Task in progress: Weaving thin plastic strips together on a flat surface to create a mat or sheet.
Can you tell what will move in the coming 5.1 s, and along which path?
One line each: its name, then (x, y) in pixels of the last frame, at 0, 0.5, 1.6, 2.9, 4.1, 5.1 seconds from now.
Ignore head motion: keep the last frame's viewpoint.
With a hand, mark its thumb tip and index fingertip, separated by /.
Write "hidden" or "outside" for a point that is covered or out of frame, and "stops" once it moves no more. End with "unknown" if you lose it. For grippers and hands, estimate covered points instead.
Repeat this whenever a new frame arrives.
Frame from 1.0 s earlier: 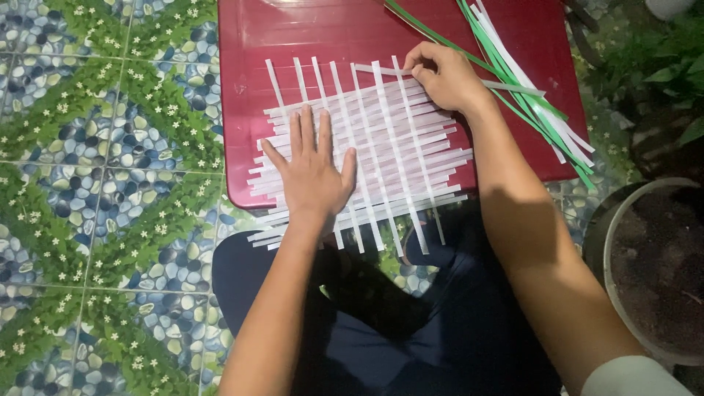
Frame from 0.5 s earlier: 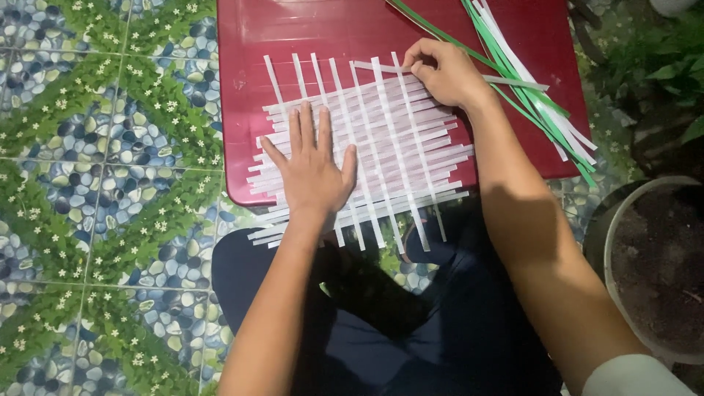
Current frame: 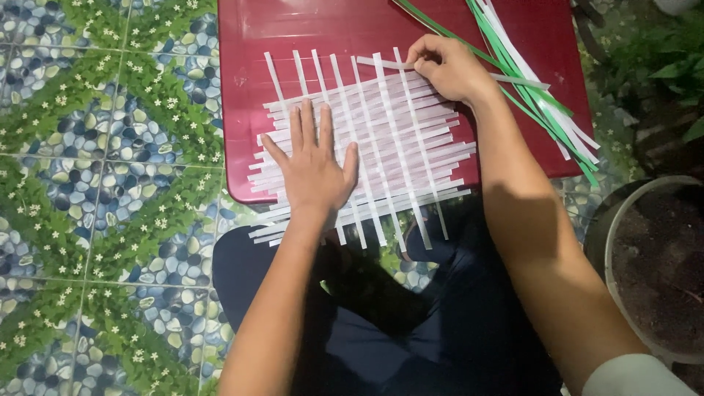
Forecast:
single white plastic strip: (453, 73) (456, 70) (448, 70) (431, 68) (423, 71) (410, 72)
left hand: (354, 143)/(325, 103) (406, 89)/(386, 38) (387, 119)/(364, 80) (378, 119)/(346, 84) (357, 105)/(315, 79) (356, 109)/(310, 82)
right hand: (420, 64)/(409, 66) (422, 62)/(411, 64) (412, 62)/(402, 66) (393, 63)/(384, 61) (383, 68)/(379, 71) (333, 75)/(331, 68)

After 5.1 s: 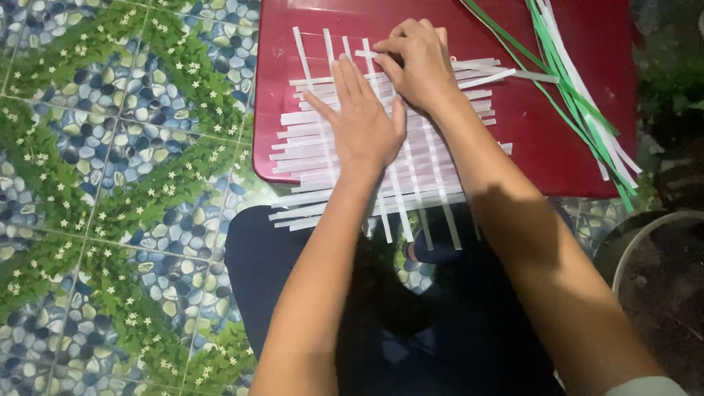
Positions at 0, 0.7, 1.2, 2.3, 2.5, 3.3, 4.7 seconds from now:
single white plastic strip: (458, 64) (453, 61) (448, 56) (440, 54) (440, 56) (439, 54) (441, 49)
left hand: (397, 96)/(353, 60) (396, 96)/(351, 61) (391, 96)/(350, 61) (386, 106)/(347, 59) (388, 106)/(348, 61) (394, 90)/(344, 60) (394, 90)/(345, 61)
right hand: (376, 57)/(374, 49) (380, 51)/(377, 55) (377, 52)/(374, 57) (356, 57)/(356, 60) (354, 58)/(357, 61) (398, 55)/(398, 54) (390, 44)/(382, 43)

